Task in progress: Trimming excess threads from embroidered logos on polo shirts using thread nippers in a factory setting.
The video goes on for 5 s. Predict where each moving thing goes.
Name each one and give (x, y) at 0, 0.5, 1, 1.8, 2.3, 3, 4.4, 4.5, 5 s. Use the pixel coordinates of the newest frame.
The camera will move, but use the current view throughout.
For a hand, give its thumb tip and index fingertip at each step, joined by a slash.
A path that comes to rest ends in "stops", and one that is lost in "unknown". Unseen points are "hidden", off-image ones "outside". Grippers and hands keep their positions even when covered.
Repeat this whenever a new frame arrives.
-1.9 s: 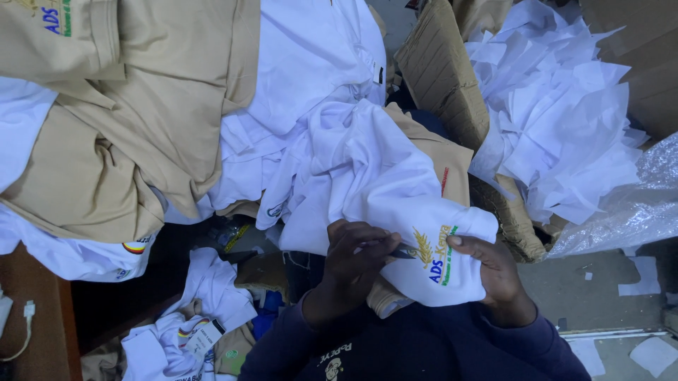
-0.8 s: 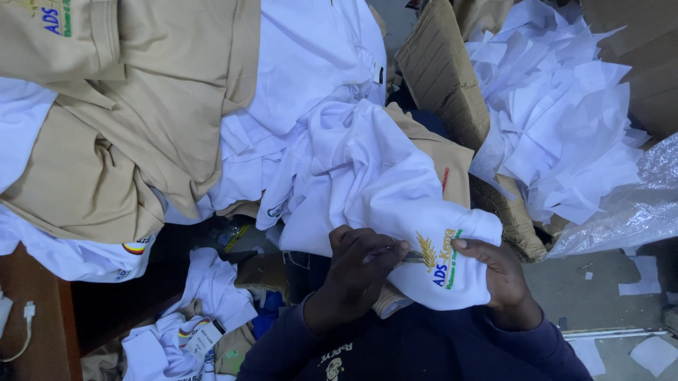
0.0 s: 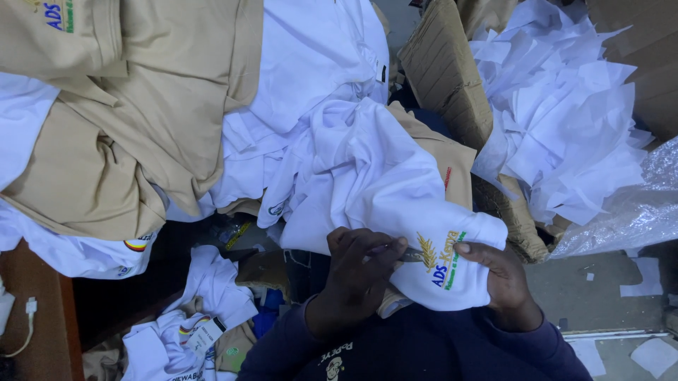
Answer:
white polo shirt with embroidered logos: (383, 196) (384, 196) (383, 196) (383, 197) (382, 197) (382, 197) (368, 178) (368, 182) (373, 180)
small metal thread nippers: (406, 254) (405, 254) (407, 257) (404, 251) (408, 250) (371, 229) (384, 230) (388, 237) (409, 277)
left hand: (391, 261)/(403, 245) (390, 260)/(401, 243) (391, 261)/(408, 247) (394, 251)/(403, 245) (400, 249)/(406, 242) (363, 231)/(372, 221) (383, 217)/(395, 189) (423, 252)/(430, 225) (422, 256)/(446, 238)
right hand: (467, 259)/(459, 239) (467, 261)/(462, 240) (463, 268)/(459, 247) (457, 262)/(455, 239) (445, 257)/(440, 237) (442, 249)/(441, 230) (450, 204)/(413, 191) (454, 202)/(413, 198) (454, 209)/(427, 210)

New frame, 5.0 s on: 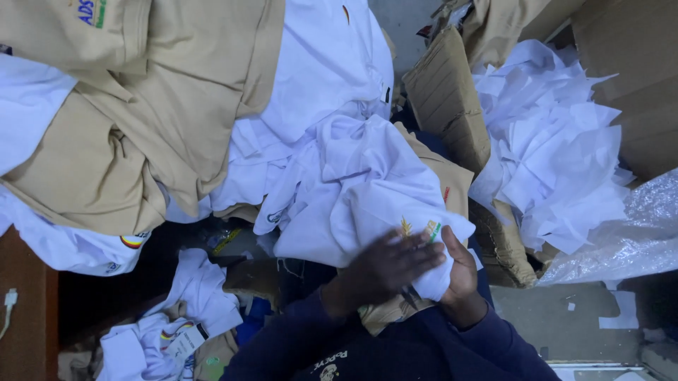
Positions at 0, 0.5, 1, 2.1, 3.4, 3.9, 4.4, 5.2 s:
white polo shirt with embroidered logos: (373, 199) (358, 220) (359, 229) (387, 191) (382, 203) (391, 209) stops
small metal thread nippers: (408, 295) hidden hidden hidden (383, 264) (383, 278) (387, 263) (390, 263)
left hand: (421, 275)/(444, 257) (325, 222)/(334, 197) (357, 216)/(369, 210) (336, 263)/(346, 259) (393, 279)/(390, 246) (383, 285)/(383, 257) (382, 268)/(388, 252) (384, 265)/(393, 255)
right hand: (450, 230)/(425, 230) (420, 309)/(408, 308) (434, 335)/(427, 332) (418, 240)/(413, 209) (406, 250)/(406, 222) (419, 275)/(415, 238) (420, 269)/(423, 232) (412, 269)/(410, 238)

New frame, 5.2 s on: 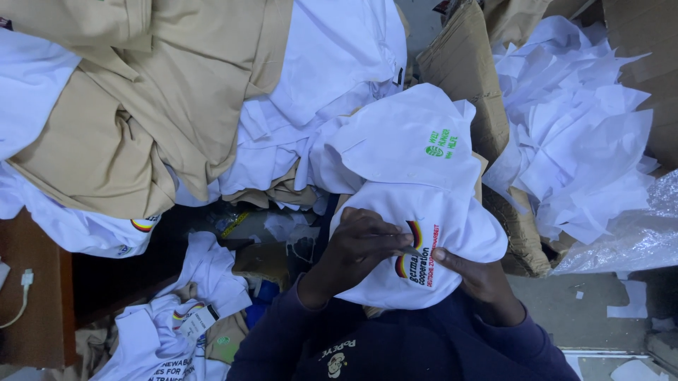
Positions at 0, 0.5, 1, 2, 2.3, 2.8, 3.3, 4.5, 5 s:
small metal thread nippers: (407, 249) (409, 250) (412, 264) (415, 261) (405, 254) (399, 252) (409, 240) (402, 262) (403, 263)
left hand: (400, 250)/(410, 241) (400, 250)/(410, 242) (410, 273)/(411, 247) (415, 268)/(414, 249) (409, 260)/(415, 250) (412, 257)/(416, 249) (413, 249)/(413, 227) (399, 268)/(399, 251) (400, 270)/(402, 251)
right hand: (428, 256)/(426, 225) (426, 259)/(435, 224) (435, 263)/(439, 220) (436, 252)/(424, 220) (436, 257)/(426, 218) (438, 259)/(436, 217) (418, 273)/(421, 233) (433, 247)/(435, 215) (434, 248)/(432, 216)

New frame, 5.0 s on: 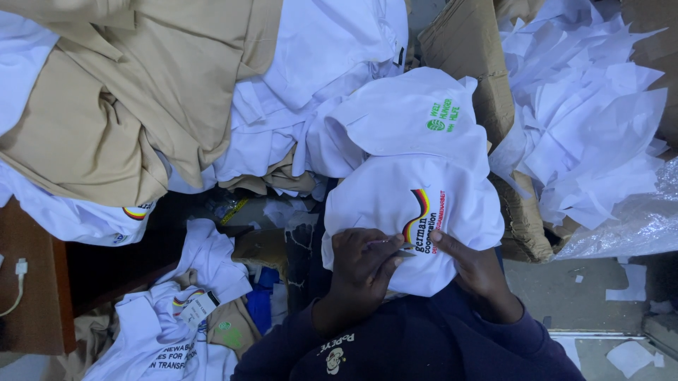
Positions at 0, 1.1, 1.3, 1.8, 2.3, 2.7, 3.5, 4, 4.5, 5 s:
left hand: (398, 257)/(401, 238) (399, 258)/(402, 239) (399, 254)/(404, 241) (399, 252)/(399, 239) (396, 250)/(402, 240) (400, 255)/(402, 236) (397, 254)/(405, 240) (398, 246)/(406, 240) (397, 245)/(408, 233) (413, 264)/(408, 243)

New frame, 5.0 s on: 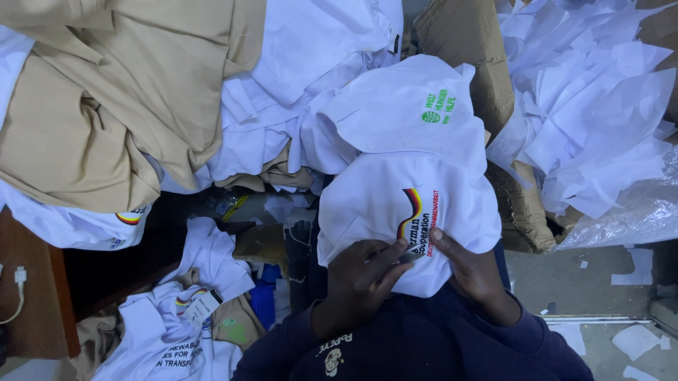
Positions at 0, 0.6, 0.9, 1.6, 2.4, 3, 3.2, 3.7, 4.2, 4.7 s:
small metal thread nippers: (406, 256) (406, 256) (409, 257) (407, 254) (411, 253) (405, 252) (406, 250) (401, 244) (403, 244) (404, 239)
left hand: (409, 263)/(403, 242) (410, 263)/(403, 242) (410, 267)/(404, 244) (410, 263)/(405, 242) (410, 260)/(410, 243) (407, 257)/(406, 242) (407, 256)/(406, 242) (405, 251)/(406, 230) (405, 251)/(409, 233) (405, 245)/(408, 230)

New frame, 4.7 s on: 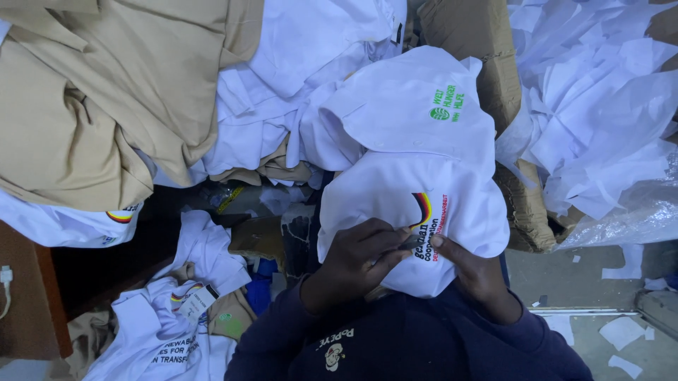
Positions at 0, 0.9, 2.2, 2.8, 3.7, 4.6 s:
small metal thread nippers: (409, 243) (406, 243) (390, 248) (399, 248) (390, 249) (397, 249)

